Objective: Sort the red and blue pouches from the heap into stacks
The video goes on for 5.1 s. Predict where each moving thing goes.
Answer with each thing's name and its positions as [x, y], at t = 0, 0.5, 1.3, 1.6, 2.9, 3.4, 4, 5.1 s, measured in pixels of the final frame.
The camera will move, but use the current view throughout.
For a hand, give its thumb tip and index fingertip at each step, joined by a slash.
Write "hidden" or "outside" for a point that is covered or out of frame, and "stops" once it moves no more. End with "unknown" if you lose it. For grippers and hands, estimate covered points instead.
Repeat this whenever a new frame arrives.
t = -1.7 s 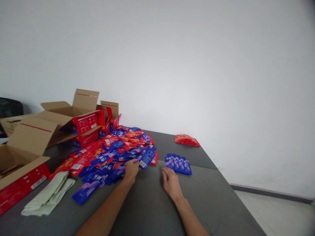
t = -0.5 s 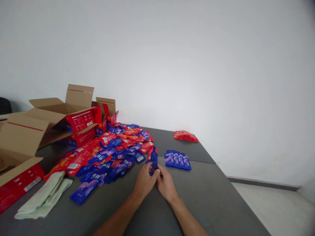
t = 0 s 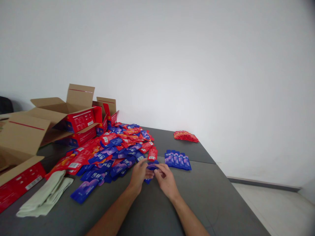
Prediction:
blue pouch: [153, 167] [152, 167] [158, 161] [150, 175] [165, 157] stops
blue pouch: [148, 178] [148, 178] [148, 178] [148, 178] [148, 178] [148, 178] [154, 168] [157, 159]
left hand: [149, 163]/[150, 160] [151, 169]/[154, 164] [155, 168]/[152, 162] [149, 160]/[149, 164] [163, 161]/[166, 157] [164, 162]/[166, 162] [153, 177]/[150, 170] [157, 167]/[156, 167]
right hand: [156, 171]/[154, 165] [156, 172]/[154, 166] [157, 173]/[159, 176] [155, 185]/[155, 186] [175, 168]/[174, 161] [175, 169]/[174, 161] [171, 169]/[168, 161] [158, 170]/[159, 174]

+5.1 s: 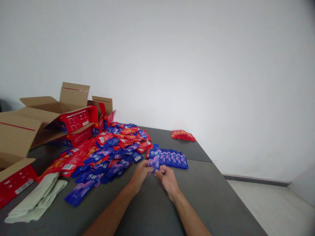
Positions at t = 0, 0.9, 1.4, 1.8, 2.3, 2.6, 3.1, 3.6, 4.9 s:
blue pouch: hidden hidden hidden hidden hidden hidden [118, 167] [121, 175] [149, 159]
left hand: [154, 166]/[153, 166] [156, 159]/[157, 155] [154, 161]/[158, 157] [162, 167]/[164, 158] [163, 164]/[164, 158] [158, 164]/[159, 158] [134, 168]/[133, 157] [136, 165]/[138, 162] [149, 165]/[145, 158]
right hand: [155, 170]/[157, 174] [170, 168]/[171, 160] [170, 168]/[171, 160] [171, 169]/[171, 160] [171, 169]/[171, 160] [170, 168]/[169, 159] [152, 172]/[148, 165] [149, 172]/[145, 167] [152, 169]/[152, 174]

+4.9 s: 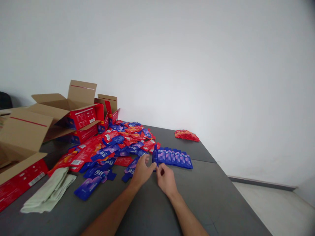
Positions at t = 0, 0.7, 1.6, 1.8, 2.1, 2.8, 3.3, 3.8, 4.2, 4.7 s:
blue pouch: [156, 157] [157, 159] [188, 158] [188, 159] [188, 159] [185, 159] stops
blue pouch: [130, 170] [130, 170] [130, 170] [130, 170] [130, 170] [130, 170] [129, 173] [157, 162] [159, 158] [157, 161]
left hand: [155, 163]/[151, 157] [156, 158]/[152, 155] [186, 164]/[188, 160] [186, 165]/[188, 162] [185, 166]/[187, 161] [154, 166]/[155, 159] [143, 166]/[143, 162] [157, 168]/[164, 165] [157, 168]/[157, 161] [157, 161]/[156, 163]
right hand: [158, 167]/[158, 172] [163, 171]/[162, 160] [193, 167]/[189, 162] [193, 168]/[188, 162] [192, 168]/[189, 161] [170, 165]/[166, 159] [160, 168]/[156, 164] [164, 162]/[159, 161] [164, 163]/[165, 157] [158, 170]/[160, 168]

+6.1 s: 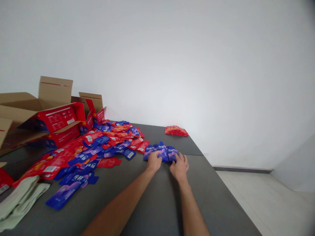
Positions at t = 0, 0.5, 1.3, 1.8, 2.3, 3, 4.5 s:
blue pouch: [128, 153] [128, 153] [128, 153] [128, 153] [126, 154] [131, 161] [142, 164]
right hand: [175, 163]/[175, 153] [174, 163]/[173, 155] [173, 161]/[172, 154] [158, 162]/[154, 154] [151, 166]/[147, 159] [145, 166]/[141, 163] [146, 164]/[147, 169]

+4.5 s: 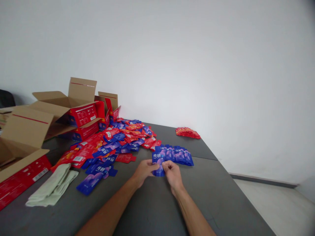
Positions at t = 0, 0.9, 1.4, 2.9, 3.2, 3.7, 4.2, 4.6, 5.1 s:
blue pouch: [158, 163] [166, 152] [173, 150] hidden hidden hidden hidden hidden hidden
blue pouch: hidden hidden hidden hidden hidden [131, 146] [140, 154] [142, 162] [147, 165]
left hand: [160, 165]/[160, 164] [166, 164]/[163, 147] [174, 156]/[175, 150] [164, 161]/[165, 154] [150, 160]/[150, 154] [138, 150]/[139, 145] [140, 160]/[142, 158] [135, 157]/[142, 156] [143, 159]/[146, 150]
right hand: [163, 162]/[163, 167] [171, 160]/[172, 159] [182, 161]/[181, 155] [177, 162]/[176, 153] [165, 163]/[162, 154] [153, 164]/[150, 157] [156, 163]/[153, 157] [152, 164]/[151, 157] [147, 166]/[148, 164]

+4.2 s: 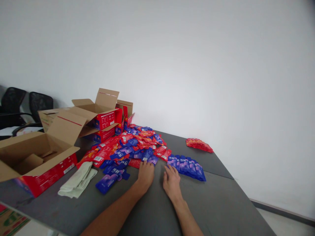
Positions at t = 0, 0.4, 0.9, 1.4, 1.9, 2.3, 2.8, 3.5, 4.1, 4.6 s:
blue pouch: [152, 161] [154, 169] [159, 173] [156, 172] [161, 167] [165, 166] [176, 161] [178, 162] [180, 163] [176, 162]
left hand: [151, 168]/[153, 166] [148, 164]/[154, 163] [155, 167]/[159, 158] [156, 161]/[155, 162] [161, 170]/[159, 171] [162, 170]/[159, 163] [173, 166]/[174, 160] [175, 168]/[179, 162] [178, 171]/[183, 167] [167, 166]/[169, 160]
right hand: [167, 173]/[165, 167] [164, 173]/[163, 166] [160, 174]/[160, 172] [157, 177]/[157, 181] [161, 174]/[161, 177] [165, 172]/[164, 173] [188, 173]/[187, 164] [185, 175]/[185, 166] [185, 175]/[185, 166] [181, 174]/[180, 163]

